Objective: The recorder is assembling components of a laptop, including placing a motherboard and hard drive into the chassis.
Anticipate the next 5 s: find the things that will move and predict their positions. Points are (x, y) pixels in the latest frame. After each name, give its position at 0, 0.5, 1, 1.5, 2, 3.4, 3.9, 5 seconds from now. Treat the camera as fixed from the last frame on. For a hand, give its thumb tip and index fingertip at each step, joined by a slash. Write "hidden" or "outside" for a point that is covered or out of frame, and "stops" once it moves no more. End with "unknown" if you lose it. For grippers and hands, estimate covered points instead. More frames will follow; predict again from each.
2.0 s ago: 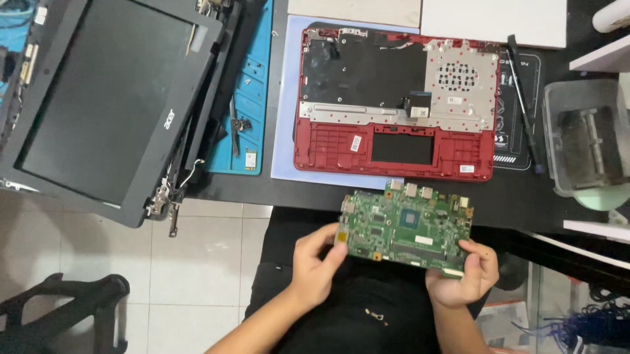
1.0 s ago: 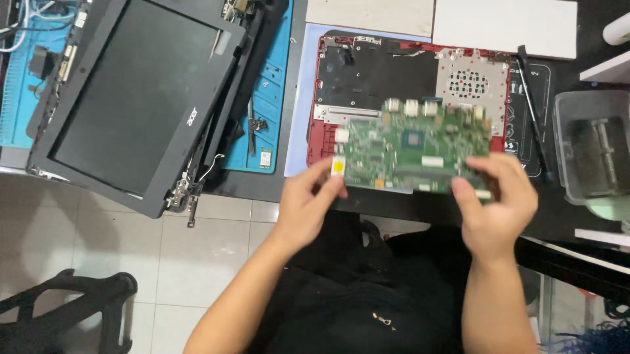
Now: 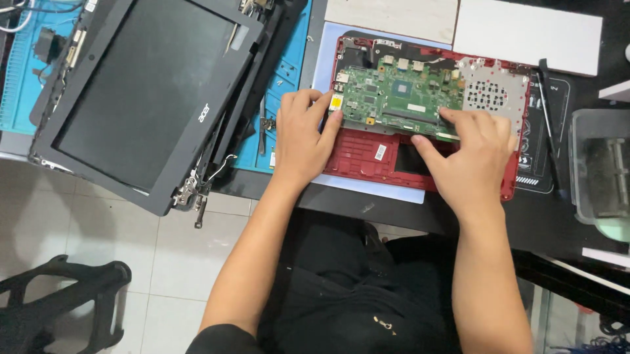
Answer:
green motherboard: (398, 97) (397, 91) (398, 96) (395, 92) (395, 91) (397, 79) stops
left hand: (341, 117)/(334, 96) (341, 114)/(334, 81) (341, 115)/(332, 88) (340, 115)/(331, 86) (343, 119)/(331, 88) (354, 130)/(330, 84) (359, 138)/(330, 79) (359, 146)/(330, 75)
right hand: (418, 142)/(444, 121) (414, 134)/(438, 114) (418, 137)/(440, 117) (416, 135)/(437, 115) (416, 136)/(435, 115) (423, 123)/(441, 103) (425, 123)/(443, 105) (425, 123)/(444, 111)

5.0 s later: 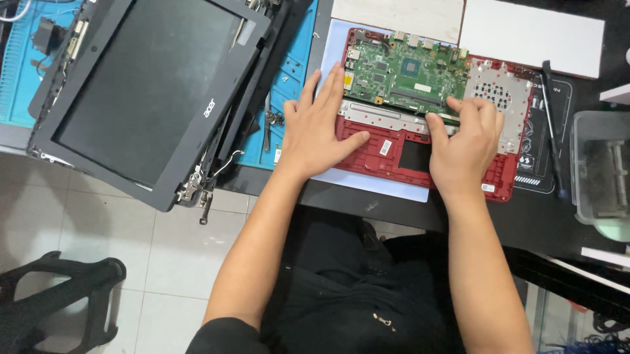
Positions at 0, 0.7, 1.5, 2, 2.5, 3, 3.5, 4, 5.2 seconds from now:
green motherboard: (407, 74) (407, 72) (405, 75) (405, 71) (403, 70) (403, 72) (401, 74) (396, 72) (392, 75)
left hand: (365, 139)/(338, 68) (365, 133)/(338, 68) (348, 113)/(338, 84) (350, 115)/(339, 84) (350, 115)/(338, 87) (353, 119)/(347, 81) (361, 130)/(351, 84) stops
right hand: (430, 118)/(448, 106) (429, 115)/(447, 102) (431, 120)/(449, 107) (431, 118)/(448, 104) (433, 119)/(447, 102) (425, 120)/(443, 104) (402, 123)/(427, 93) (382, 88)/(399, 45) (357, 54)/(362, 42)

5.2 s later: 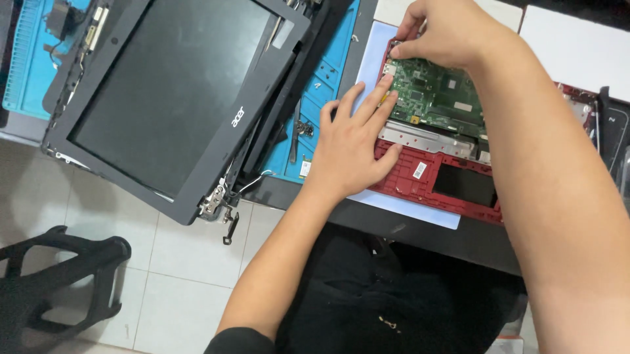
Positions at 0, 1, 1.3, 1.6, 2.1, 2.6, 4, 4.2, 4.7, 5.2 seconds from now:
right hand: (396, 56)/(402, 42) (394, 46)/(395, 47) (393, 56)/(394, 49) (392, 57)/(392, 49) (391, 55)/(393, 46) (391, 57)/(396, 44) (391, 49)/(397, 40) (390, 49)/(398, 38) (395, 56)/(411, 30) (600, 149)/(620, 135)

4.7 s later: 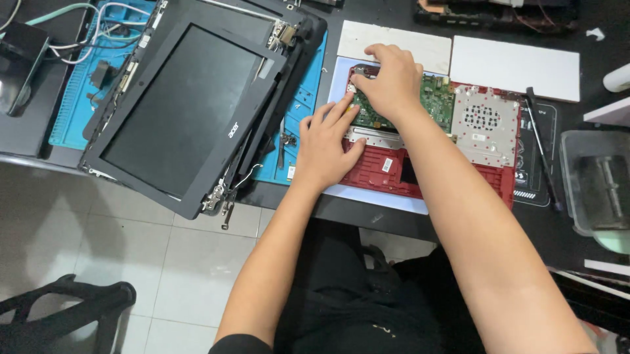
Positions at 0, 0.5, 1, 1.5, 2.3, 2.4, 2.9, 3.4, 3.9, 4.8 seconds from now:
thin screwdriver with dark handle: (546, 167) (546, 167) (552, 163) (559, 169) (556, 165) (555, 167) (554, 165) (555, 167) (554, 169) (550, 169)
left hand: (364, 145)/(356, 111) (362, 147)/(356, 111) (362, 144)/(359, 117) (357, 137)/(356, 116) stops
right hand: (357, 83)/(367, 65) (521, 133)/(533, 121) (528, 153)/(527, 152) (519, 155)/(519, 155) (531, 162)/(535, 151) (528, 163)/(530, 155) (527, 168)/(535, 154) (536, 166)/(536, 162) (529, 170)/(535, 162) (518, 170)/(532, 165)

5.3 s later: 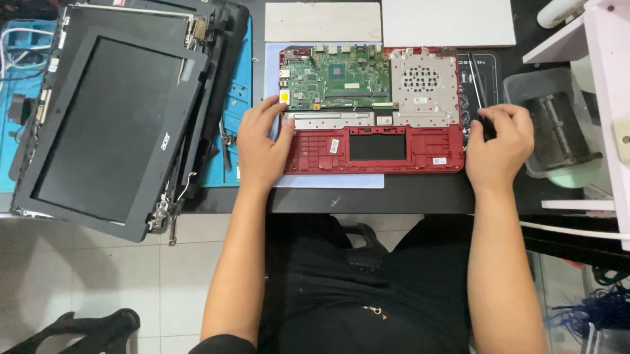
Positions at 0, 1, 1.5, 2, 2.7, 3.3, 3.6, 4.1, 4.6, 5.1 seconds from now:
black plastic pry tool: (482, 88) (484, 90) (487, 91) (500, 96) (487, 113) (486, 100) (482, 105) (483, 97) stops
thin screwdriver with dark handle: (484, 120) (489, 118) (487, 118) (470, 124) stops
left hand: (290, 122)/(282, 105) (292, 123)/(285, 106) (292, 124)/(285, 107) (295, 125)/(287, 105) (382, 159)/(379, 114) (388, 165)/(378, 123) (386, 166)/(379, 127) (384, 167)/(379, 134) stops
right hand: (476, 126)/(482, 120) (482, 125)/(487, 119) (470, 124)/(477, 123) (510, 114)/(510, 115) (488, 122)/(497, 123) (489, 124)/(496, 125) (489, 125)/(495, 122) (393, 139)/(390, 113) (393, 142)/(389, 117) (394, 142)/(385, 116)

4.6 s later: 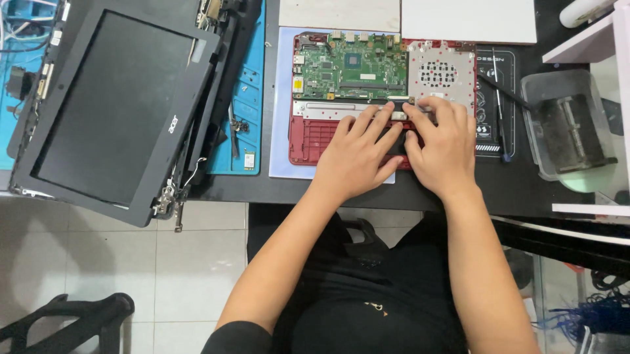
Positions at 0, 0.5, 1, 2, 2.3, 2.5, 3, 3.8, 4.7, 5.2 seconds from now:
right hand: (409, 135)/(407, 110) (410, 136)/(403, 108) (409, 136)/(405, 108) (400, 140)/(408, 110) (403, 140)/(411, 112) (403, 141)/(408, 118) (404, 141)/(408, 122) (402, 143)/(406, 122) (402, 141)/(409, 111) (401, 141)/(405, 115)

